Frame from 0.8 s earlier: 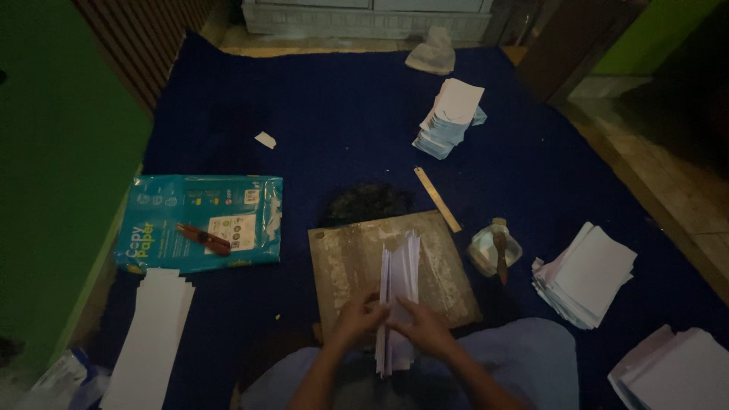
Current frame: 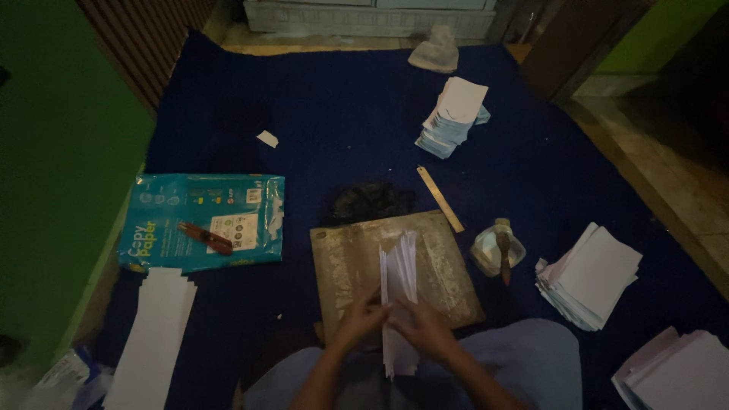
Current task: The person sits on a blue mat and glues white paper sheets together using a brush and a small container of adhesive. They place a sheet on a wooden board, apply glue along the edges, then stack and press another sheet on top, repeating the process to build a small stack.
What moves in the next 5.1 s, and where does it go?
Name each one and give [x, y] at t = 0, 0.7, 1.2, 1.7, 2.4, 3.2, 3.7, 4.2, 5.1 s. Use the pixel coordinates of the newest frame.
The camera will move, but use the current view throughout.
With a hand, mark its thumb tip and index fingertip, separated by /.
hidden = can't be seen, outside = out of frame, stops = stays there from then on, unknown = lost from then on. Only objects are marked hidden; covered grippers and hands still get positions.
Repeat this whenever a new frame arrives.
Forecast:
stack of white paper sheets: [400, 293] [397, 290] [411, 292] [396, 291] [392, 302] [416, 287] [394, 295] [394, 298] [434, 275]
left hand: [389, 307]/[378, 286] [386, 304]/[375, 284] [353, 296]/[342, 274] [389, 306]/[374, 283] [374, 300]/[366, 287] [339, 285]/[334, 281] [392, 306]/[372, 288] [388, 305]/[373, 286] [319, 279]/[315, 281]
right hand: [389, 324]/[397, 297] [391, 323]/[398, 296] [419, 314]/[411, 283] [387, 324]/[400, 294] [411, 317]/[410, 283] [425, 303]/[419, 281] [384, 328]/[391, 304] [385, 326]/[394, 296] [438, 294]/[442, 263]

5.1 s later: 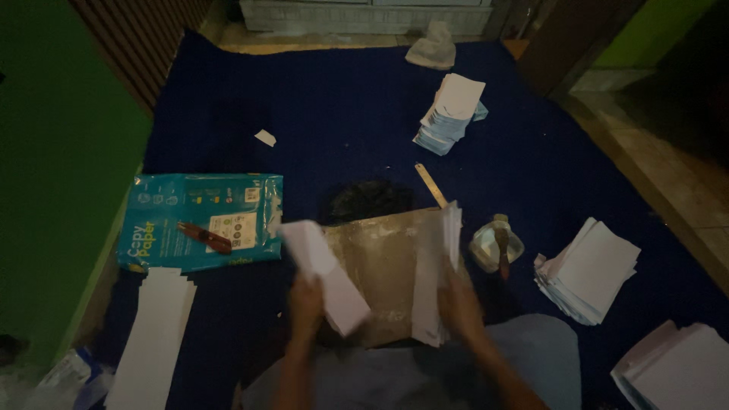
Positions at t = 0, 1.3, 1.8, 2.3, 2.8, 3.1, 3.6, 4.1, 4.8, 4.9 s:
stack of white paper sheets: [435, 273] [418, 278] [396, 292] [414, 293] [374, 289] [342, 277] [192, 319] [200, 322] stops
thick uneven stack of white paper sheets: [590, 270] [590, 270] [590, 270] [590, 270] [590, 270] [590, 270] [590, 270] [591, 274] [593, 271] [605, 266]
left hand: [320, 277]/[317, 279] [344, 283]/[335, 275] [379, 304]/[366, 291] [330, 281]/[329, 278] [385, 304]/[372, 285] [332, 276]/[328, 269] [191, 334]/[162, 346] [253, 262]/[193, 237] [411, 192]/[362, 158] [413, 193]/[366, 160]
right hand: [439, 292]/[443, 260] [429, 298]/[419, 278] [382, 320]/[387, 303] [423, 302]/[420, 269] [369, 340]/[373, 312] [420, 310]/[418, 290] [596, 296]/[632, 302] [581, 286]/[603, 308] [587, 283]/[586, 286] [598, 279]/[600, 278]

